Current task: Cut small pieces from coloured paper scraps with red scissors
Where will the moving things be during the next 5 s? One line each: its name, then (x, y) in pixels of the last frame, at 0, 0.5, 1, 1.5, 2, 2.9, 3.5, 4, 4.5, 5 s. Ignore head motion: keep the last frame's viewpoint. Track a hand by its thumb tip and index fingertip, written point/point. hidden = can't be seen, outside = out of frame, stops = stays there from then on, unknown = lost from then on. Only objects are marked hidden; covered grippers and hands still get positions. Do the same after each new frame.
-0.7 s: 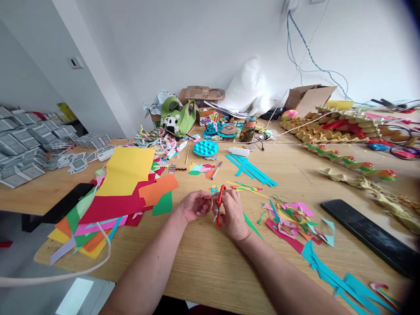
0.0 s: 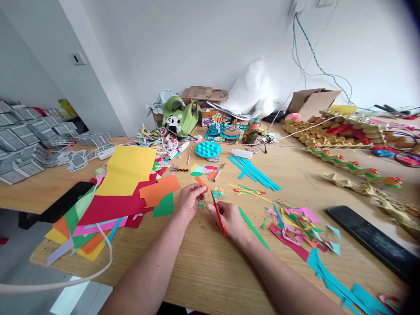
left hand: (208, 188)/(205, 188) (209, 189)/(205, 190) (210, 191)/(209, 193) (212, 194)/(211, 197) stops

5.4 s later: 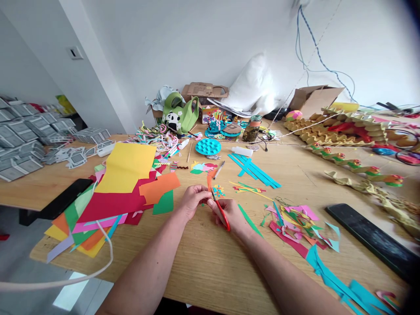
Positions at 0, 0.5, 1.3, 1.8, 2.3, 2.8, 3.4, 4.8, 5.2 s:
small orange paper strip: (210, 183) (211, 183) (212, 183) (214, 184) (216, 186) (217, 187) (218, 190) (220, 194) (220, 195)

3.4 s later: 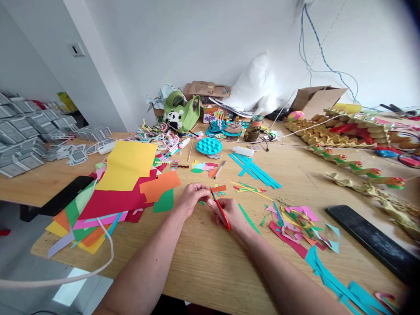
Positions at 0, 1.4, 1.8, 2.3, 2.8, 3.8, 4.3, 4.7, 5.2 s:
small orange paper strip: (219, 189) (220, 194) (221, 194) (220, 197) (221, 199) (221, 203) hidden hidden hidden

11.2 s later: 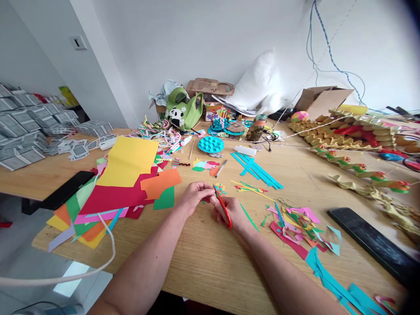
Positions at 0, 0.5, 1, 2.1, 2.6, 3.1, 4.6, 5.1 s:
red-handled scissors: (223, 207) (223, 207) (223, 207) (223, 208) (223, 207) (222, 208) (222, 207) (231, 200)
left hand: (216, 191)/(213, 193) (215, 191)/(212, 192) (215, 192)/(212, 193) (214, 191)/(212, 192) (215, 191)/(212, 192) (214, 192)/(212, 192) (212, 190)/(211, 191) (200, 200)/(199, 200)
right hand: (208, 198)/(216, 214) (208, 199)/(217, 214) (208, 200)/(217, 214) (208, 200)/(218, 214) (207, 200)/(219, 214) (207, 200)/(218, 214) (208, 201)/(220, 214) (218, 191)/(224, 206)

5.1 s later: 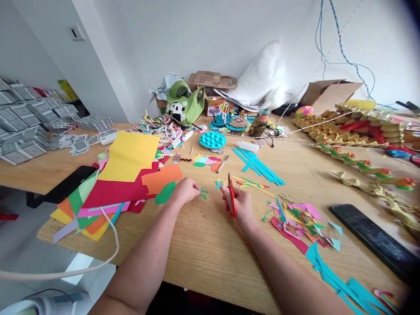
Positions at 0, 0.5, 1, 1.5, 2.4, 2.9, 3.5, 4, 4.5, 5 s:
red-handled scissors: (232, 196) (232, 196) (224, 203) (221, 207) (237, 194) (230, 201) (221, 207) (222, 204) (222, 204) (225, 190)
small orange paper strip: hidden hidden (215, 187) (212, 183) (217, 193) (210, 175) (207, 172) (212, 175) (210, 178) (219, 165)
left hand: (201, 195)/(201, 195) (198, 189)/(196, 191) (214, 190)/(223, 187) (209, 181)/(208, 176) (220, 187)/(220, 193) (213, 180)/(209, 180) (210, 176)/(205, 176) (216, 181)/(210, 180) (216, 183)/(211, 185) (218, 174)/(213, 176)
right hand: (220, 186)/(225, 201) (220, 186)/(226, 200) (220, 196)/(219, 215) (222, 197)/(211, 220) (223, 187)/(228, 189) (219, 190)/(219, 203) (206, 195)/(215, 215) (209, 191)/(214, 210) (209, 192)/(216, 210) (213, 177)/(215, 195)

